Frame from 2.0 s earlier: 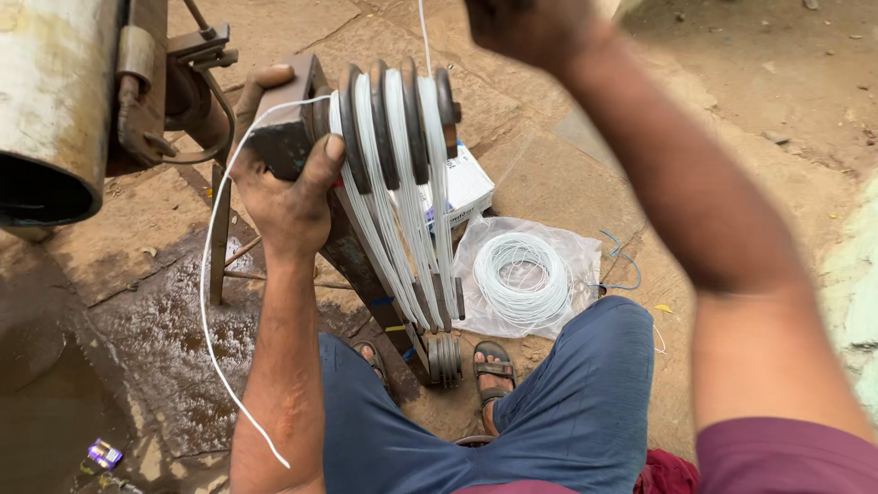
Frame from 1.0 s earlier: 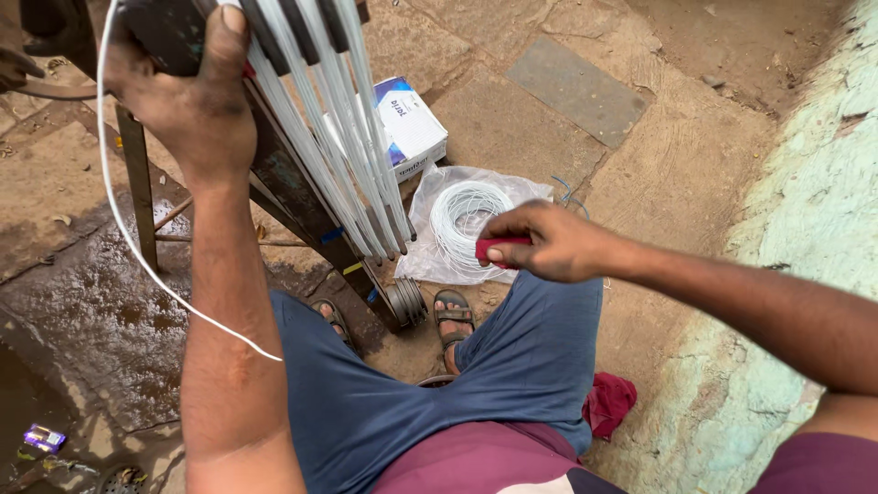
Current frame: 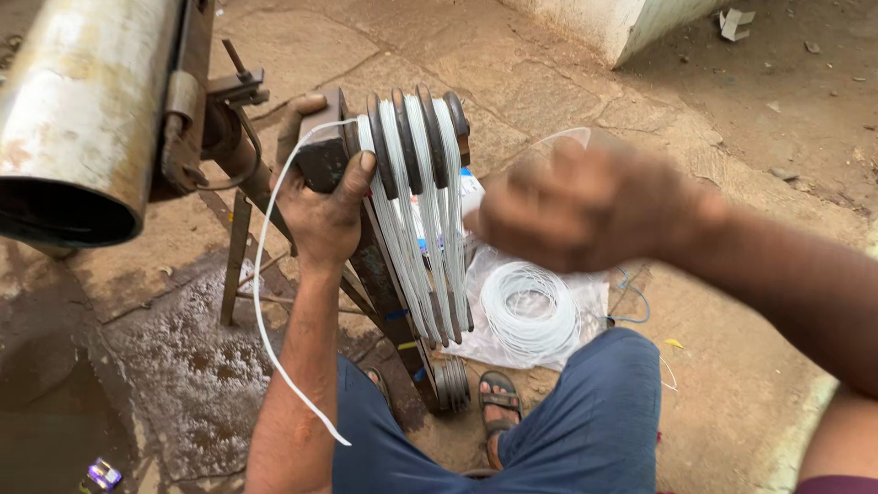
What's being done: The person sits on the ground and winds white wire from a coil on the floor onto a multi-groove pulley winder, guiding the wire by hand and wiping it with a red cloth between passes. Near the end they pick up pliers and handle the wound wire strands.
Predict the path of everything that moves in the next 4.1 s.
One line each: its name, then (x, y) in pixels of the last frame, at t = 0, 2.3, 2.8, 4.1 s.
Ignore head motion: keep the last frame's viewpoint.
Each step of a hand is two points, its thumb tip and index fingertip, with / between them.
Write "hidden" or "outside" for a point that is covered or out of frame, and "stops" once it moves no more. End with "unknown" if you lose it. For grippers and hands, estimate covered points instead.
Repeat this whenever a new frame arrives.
metal multi-groove winder frame with wound white wire: (398, 233) (391, 262) (371, 249) (385, 259)
left hand: (371, 160)/(324, 111) (357, 208)/(315, 153) (332, 201)/(282, 155) (349, 212)/(297, 144)
right hand: (497, 214)/(505, 195) (451, 65)/(450, 71) (487, 414)/(490, 404) (434, 177)/(434, 155)

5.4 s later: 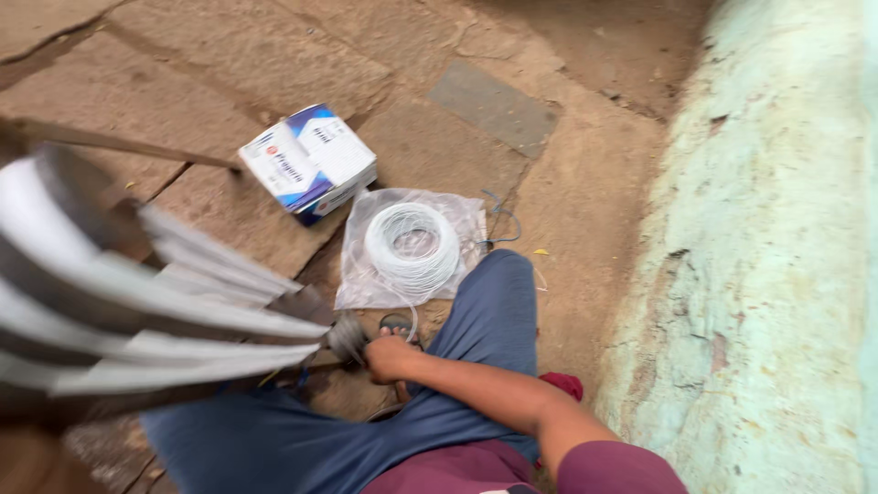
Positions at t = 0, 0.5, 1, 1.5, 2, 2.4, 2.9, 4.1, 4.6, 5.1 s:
small red cloth piece: hidden hidden hidden hidden hidden (353, 378) (281, 356) hidden hidden hidden
right hand: (369, 378)/(376, 368) (335, 401)/(339, 388) (341, 383)/(348, 367) (351, 397)/(344, 386) (354, 401)/(349, 388) (346, 384)/(332, 364) (281, 345)/(275, 345) (224, 427)/(198, 443) outside outside

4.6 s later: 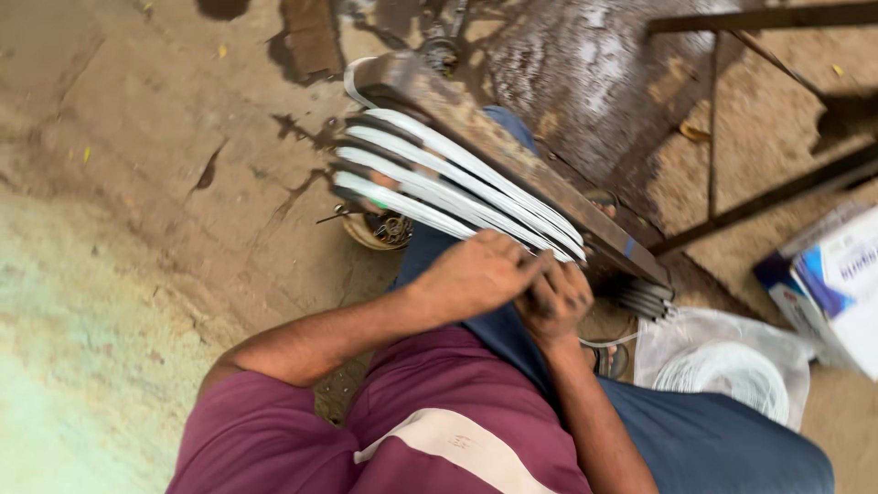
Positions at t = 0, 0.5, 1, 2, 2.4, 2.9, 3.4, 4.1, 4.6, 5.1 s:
metal multi-groove winder frame with wound white wire: (480, 185) (456, 187) (470, 189) (469, 178) (470, 179) (477, 180) (477, 191) (455, 185) (435, 195) (458, 213)
thin dark metal rod: hidden (349, 210) (320, 275) hidden hidden (328, 308) stops
slim steel hand tool: hidden hidden (371, 226) (362, 273) (359, 292) stops
short white tie wire: hidden hidden hidden hidden hidden hidden hidden hidden (398, 290) (498, 356)
left hand: (515, 279)/(544, 247) (384, 229)/(385, 212) (359, 242)/(356, 237) (393, 197)/(394, 198) (391, 241)/(392, 238) (408, 224)/(399, 217) (388, 189)/(392, 195) (368, 227)/(370, 227) (371, 302)/(370, 307) (473, 343)/(475, 343)
right hand: (521, 275)/(531, 260) (527, 271)/(532, 261) (536, 279)/(540, 267) (543, 276)/(552, 268) (539, 274)/(550, 261) (546, 275)/(555, 268) (553, 283)/(560, 273) (533, 274)/(540, 264) (508, 295)/(518, 277) (524, 378)/(526, 369)

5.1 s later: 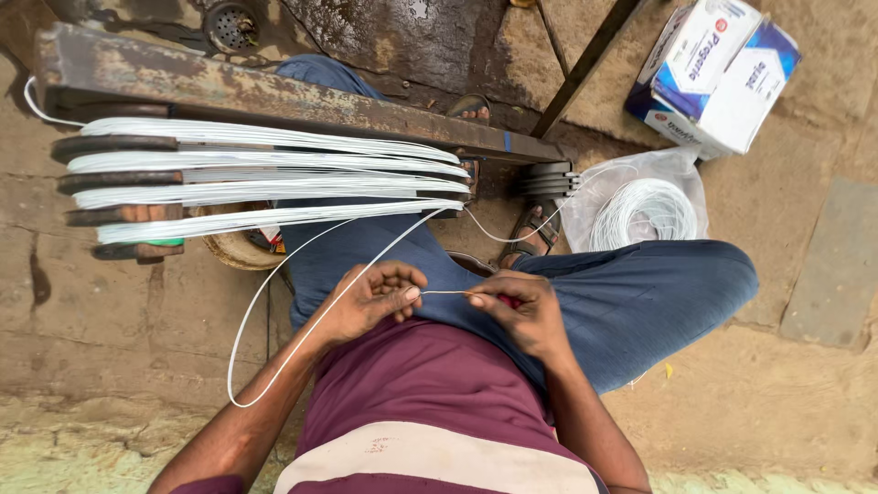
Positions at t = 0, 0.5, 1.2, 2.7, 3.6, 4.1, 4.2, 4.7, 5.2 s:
metal multi-groove winder frame with wound white wire: (281, 158) (281, 158) (289, 151) (299, 174) (308, 173) (306, 173) (306, 172) (307, 168) (314, 170)
small red cloth piece: (505, 299) (495, 258) (479, 189) hidden hidden (422, 270) (416, 273) (433, 230) (477, 277)
short white tie wire: (442, 292) (351, 288) hidden (391, 239) (382, 243) (384, 241) (380, 239) (386, 216) (392, 222)
left hand: (411, 294)/(414, 292) (257, 256)/(254, 247) (95, 219)/(69, 207) (363, 234)/(344, 234) (342, 234)/(361, 214) (352, 235)/(350, 227) (351, 235)/(353, 226) (342, 227)/(344, 211) (359, 222)/(369, 212)
right hand: (476, 300)/(474, 290) (399, 279)/(392, 270) (439, 204)/(439, 198) (403, 258)/(401, 246) (401, 262)/(392, 251) (389, 256)/(395, 251) (391, 264)/(395, 257) (393, 219)/(405, 216) (394, 225)/(406, 223)

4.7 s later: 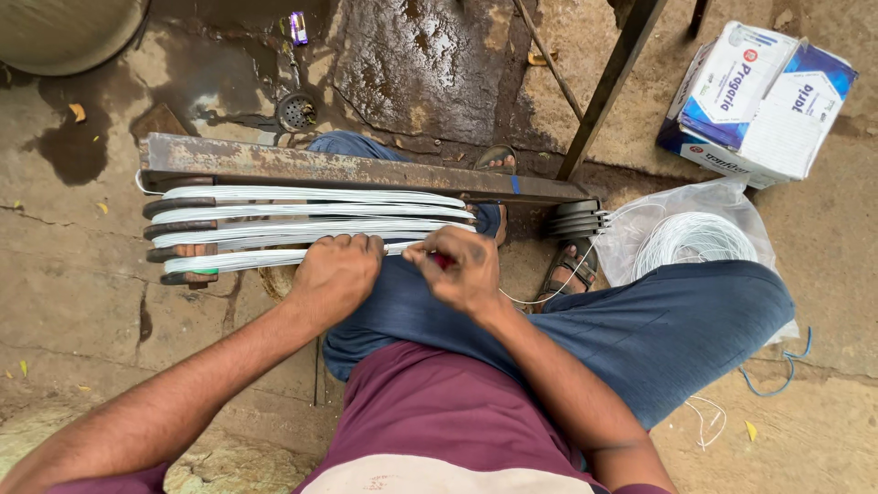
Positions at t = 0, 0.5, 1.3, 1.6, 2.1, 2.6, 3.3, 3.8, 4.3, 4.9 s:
small red cloth piece: (442, 261) (486, 306) (562, 383) hidden hidden hidden hidden hidden hidden hidden
small tan bucket of tools: (279, 277) (279, 277) (279, 277) (279, 277) (279, 277) (279, 277) (276, 263) (265, 261) (280, 275) (280, 275)
short white tie wire: (394, 248) (396, 252) (394, 290) stops
left hand: (364, 262)/(366, 248) (376, 256)/(386, 248) (349, 238)/(347, 220) (378, 223)/(374, 205) (334, 300)/(329, 293) (315, 313)/(318, 318) (304, 291)/(321, 292) (288, 281)/(307, 284) (268, 272)/(292, 292) (128, 224)/(116, 125)
right hand: (404, 252)/(415, 249) (403, 257)/(413, 254) (552, 366)/(554, 366) (561, 398)/(561, 406) (674, 392)/(672, 371) (583, 247)/(593, 229) (535, 247)/(543, 234) (512, 236)/(516, 219) (524, 228)/(532, 211) (501, 235)/(508, 222)

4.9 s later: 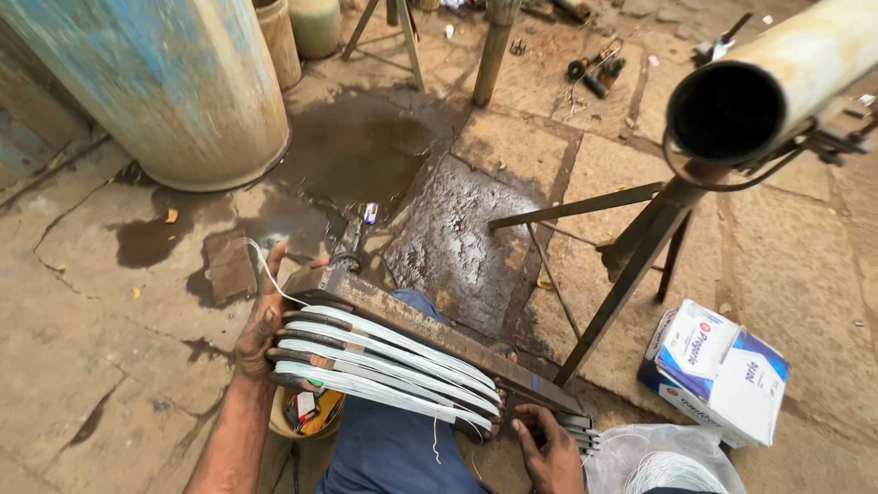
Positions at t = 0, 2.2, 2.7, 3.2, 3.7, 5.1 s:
metal multi-groove winder frame with wound white wire: (405, 354) (797, 282) (770, 291) (761, 300) outside outside
right hand: (515, 424)/(522, 413) (701, 315)/(800, 327) (672, 330)/(718, 327) (698, 346)/(739, 333) (534, 403)/(562, 384) (572, 72)/(571, 88)

